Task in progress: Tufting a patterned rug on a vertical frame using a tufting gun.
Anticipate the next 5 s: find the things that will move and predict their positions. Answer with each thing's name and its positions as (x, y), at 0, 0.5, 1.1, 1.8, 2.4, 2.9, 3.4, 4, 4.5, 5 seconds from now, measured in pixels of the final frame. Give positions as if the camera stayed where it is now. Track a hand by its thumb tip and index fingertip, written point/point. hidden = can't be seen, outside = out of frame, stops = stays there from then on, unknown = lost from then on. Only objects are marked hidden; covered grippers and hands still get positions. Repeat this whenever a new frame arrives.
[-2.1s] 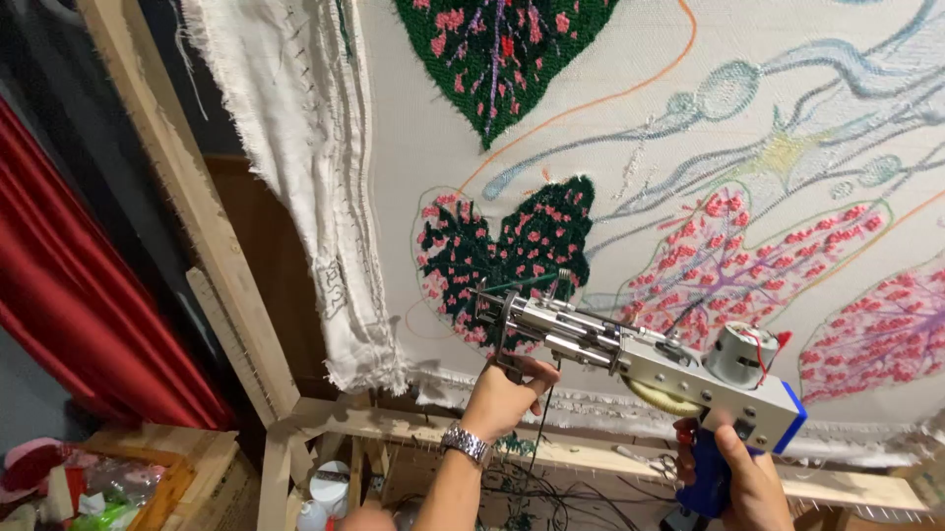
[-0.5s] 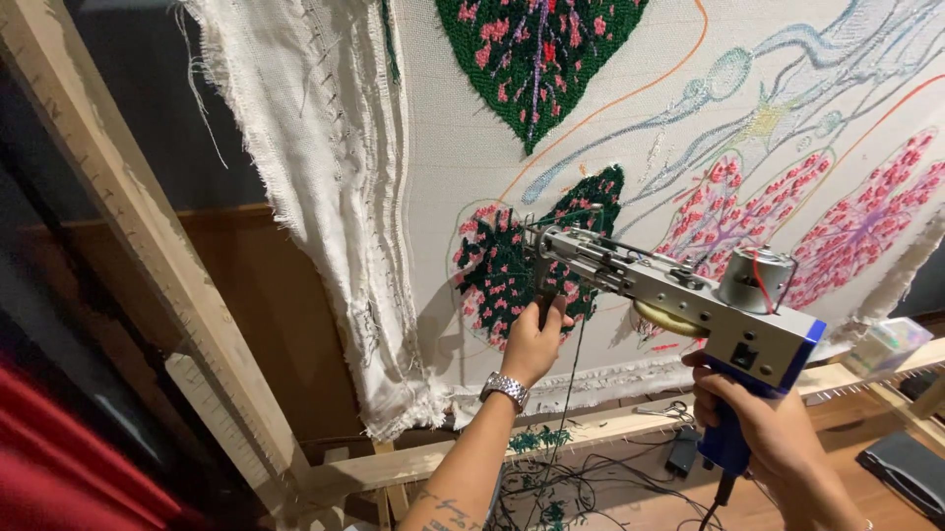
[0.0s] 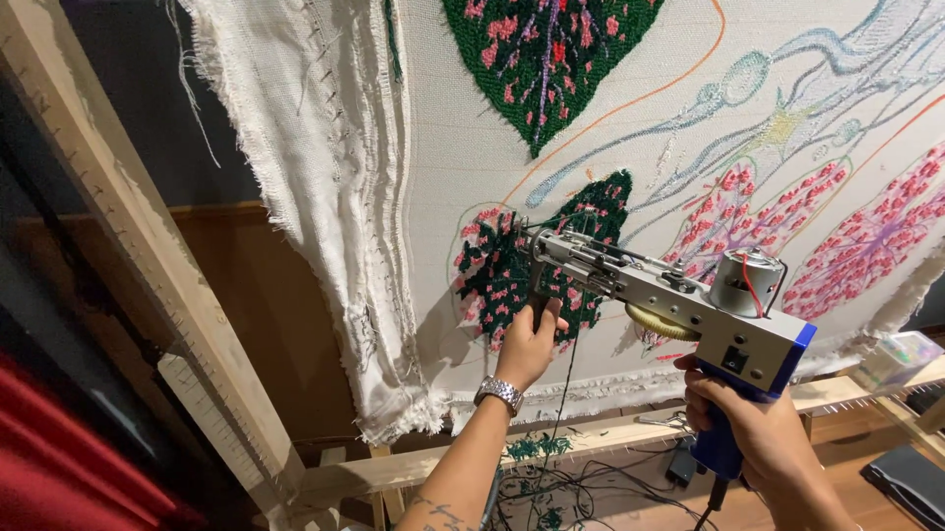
silver and blue tufting gun: (682, 310) (655, 313) (602, 321) (603, 317) (612, 322) (613, 314) (633, 314) (712, 329) (698, 337) (700, 339)
left hand: (554, 304)/(559, 315) (541, 295)/(542, 307) (505, 285)/(499, 300) (502, 283)/(479, 278) (508, 286)/(483, 281) (507, 280)/(485, 279) (512, 281)/(513, 286) (593, 318)/(587, 326) (582, 318)/(588, 314) (584, 315)/(591, 319)
right hand: (695, 379)/(685, 369) (653, 375)/(653, 363) (585, 380)/(591, 398) (591, 379)/(588, 371) (605, 388)/(605, 381) (609, 377)/(613, 376) (628, 379)/(625, 357) (723, 411)/(698, 378) (710, 420)/(690, 403) (709, 420)/(695, 408)

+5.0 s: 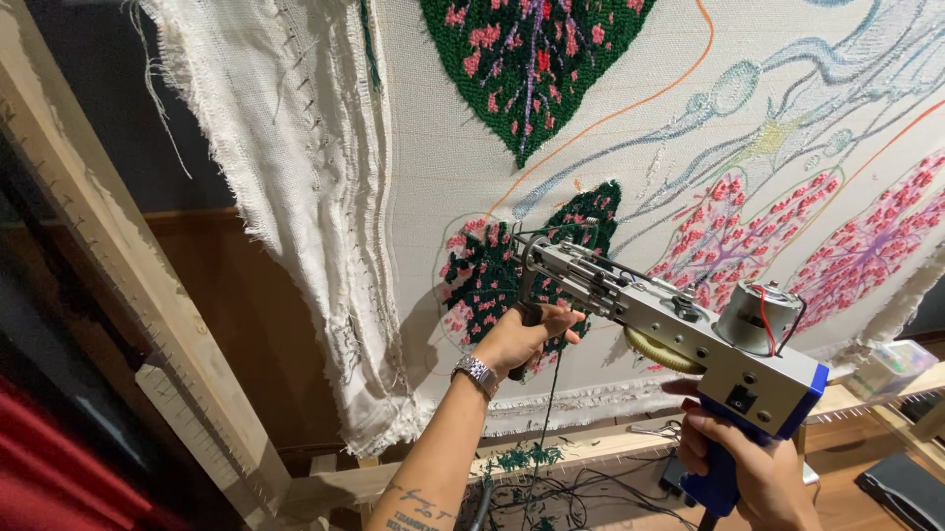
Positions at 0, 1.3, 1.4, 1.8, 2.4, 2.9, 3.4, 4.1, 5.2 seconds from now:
silver and blue tufting gun: (685, 336) (666, 339) (664, 337) (623, 316) (598, 314) (612, 311) (674, 329) (694, 346) (663, 325)
left hand: (572, 315)/(579, 319) (561, 336)/(566, 323) (557, 334)/(564, 321) (551, 301)/(548, 302) (511, 277)/(521, 287) (538, 288)/(536, 285) (572, 313)/(578, 316) (584, 327)/(582, 333) (569, 325)/(570, 321)
right hand: (695, 416)/(682, 404) (674, 416)/(657, 392) (670, 414)/(656, 394) (625, 391)/(623, 376) (601, 379)/(598, 367) (613, 375)/(612, 357) (678, 401)/(665, 373) (702, 423)/(692, 392) (670, 400)/(659, 379)

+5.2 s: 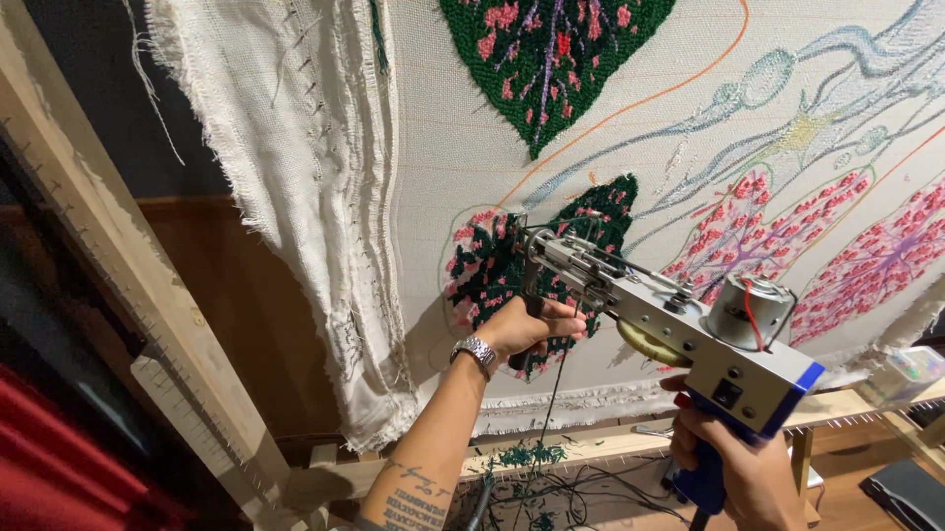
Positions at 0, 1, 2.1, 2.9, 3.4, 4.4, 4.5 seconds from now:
silver and blue tufting gun: (679, 330) (628, 310) (721, 347) (693, 334) (633, 311) (683, 322) (703, 335)
left hand: (579, 326)/(580, 321) (557, 287)/(557, 286) (606, 334)/(596, 336) (596, 334)/(592, 328) (568, 291)/(571, 296) (584, 304)/(590, 303) (592, 315)/(597, 316)
right hand: (685, 412)/(673, 387) (628, 386)/(622, 375) (737, 442)/(708, 406) (702, 421)/(686, 391) (633, 383)/(629, 366) (695, 401)/(683, 372) (721, 417)/(708, 389)

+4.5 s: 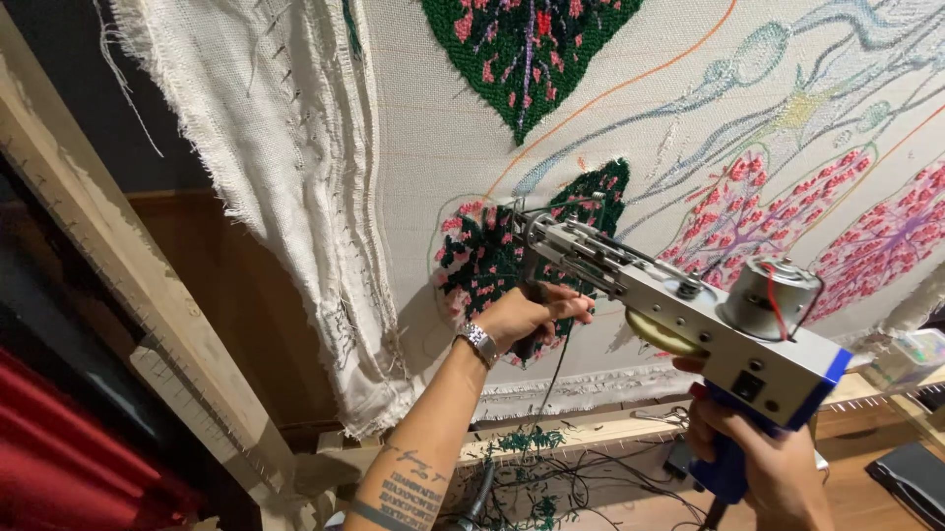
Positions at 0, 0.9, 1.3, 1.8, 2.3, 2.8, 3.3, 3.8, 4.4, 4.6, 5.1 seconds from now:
silver and blue tufting gun: (694, 324) (743, 347) (731, 342) (688, 320) (649, 297) (618, 286) (613, 284) (624, 281) (739, 313) (768, 325) (813, 329)
left hand: (582, 305)/(588, 306) (591, 323)/(602, 321) (598, 324)/(604, 329) (577, 320)/(576, 324) (570, 287)/(567, 294) (555, 265)/(555, 276) (553, 266)/(555, 271) (555, 263)/(559, 262) (602, 310)/(611, 316) (602, 306)/(618, 304) (529, 224)/(504, 228)
right hand: (710, 408)/(698, 379) (764, 446)/(732, 413) (754, 444)/(718, 407) (704, 411)/(681, 376) (653, 382)/(651, 357) (628, 361)/(624, 342) (644, 363)/(650, 314) (653, 361)/(664, 312) (778, 412)/(765, 381) (795, 409)/(775, 389) (823, 435)/(784, 372)

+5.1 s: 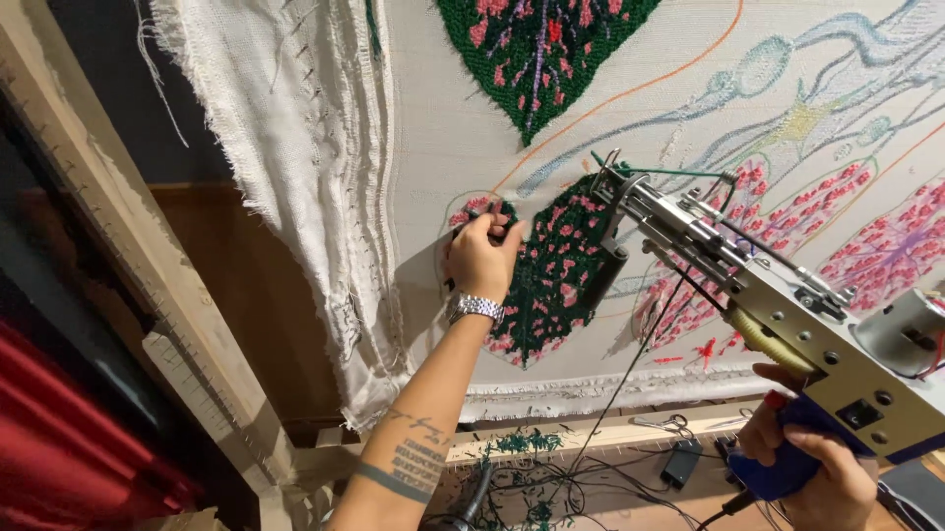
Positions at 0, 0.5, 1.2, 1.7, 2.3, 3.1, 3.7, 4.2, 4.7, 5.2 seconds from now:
silver and blue tufting gun: (794, 333) (781, 356) (750, 379) (747, 395) (742, 408) (749, 417) (757, 432) (739, 418) (689, 383) (621, 333)
left hand: (524, 225)/(501, 228) (533, 254)/(514, 232) (515, 278)/(502, 197) (606, 350)/(606, 330) (616, 381)/(587, 348) (609, 378)/(617, 382) (608, 404)/(607, 411) (594, 400)/(594, 404) (565, 352)/(559, 368) (499, 306)/(502, 324)
right hand: (800, 435)/(767, 375) (791, 454)/(754, 392) (762, 479)/(724, 422) (774, 500)/(719, 442) (759, 494)/(722, 473) (782, 507)/(740, 486) (788, 522)/(733, 488) (772, 506)/(726, 484) (718, 469)/(690, 440) (636, 422)/(625, 388)

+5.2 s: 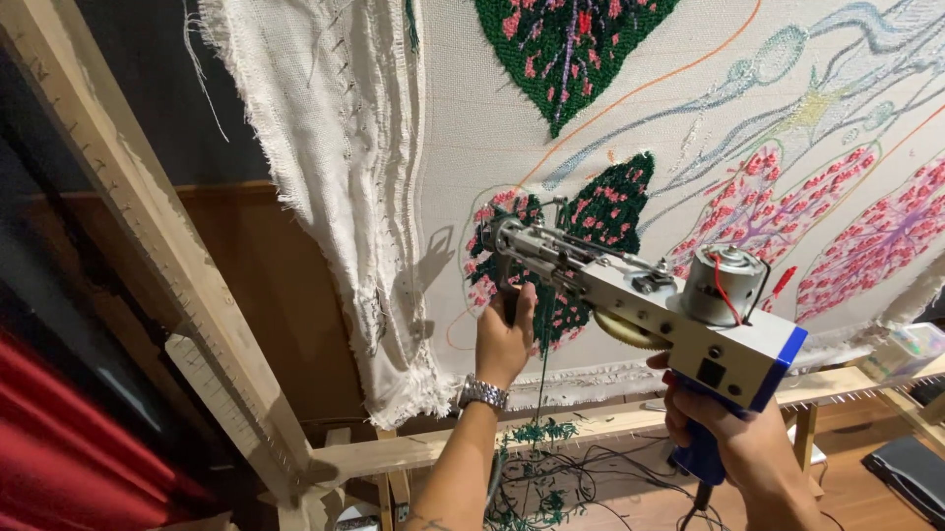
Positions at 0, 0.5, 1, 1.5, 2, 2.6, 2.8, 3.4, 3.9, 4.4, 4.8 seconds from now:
silver and blue tufting gun: (656, 313) (631, 301) (651, 324) (655, 330) (635, 322) (631, 321) (633, 327) (608, 301) (588, 293) (604, 296) (659, 319)
left hand: (532, 289)/(531, 308) (516, 281)/(517, 310) (545, 302)/(535, 324) (544, 299)/(533, 328) (531, 297)/(523, 325) (525, 293)/(520, 320) (524, 293)/(518, 321) (516, 279)/(509, 312) (509, 268)/(508, 299) (516, 264)/(515, 294) (548, 308)/(559, 314)
right hand: (675, 397)/(661, 365) (648, 388)/(635, 354) (670, 408)/(659, 380) (668, 411)/(658, 382) (647, 402)/(638, 374) (643, 405)/(638, 381) (644, 408)/(640, 380) (621, 383)/(613, 354) (595, 372)/(591, 348) (610, 370)/(603, 343) (679, 405)/(667, 374)

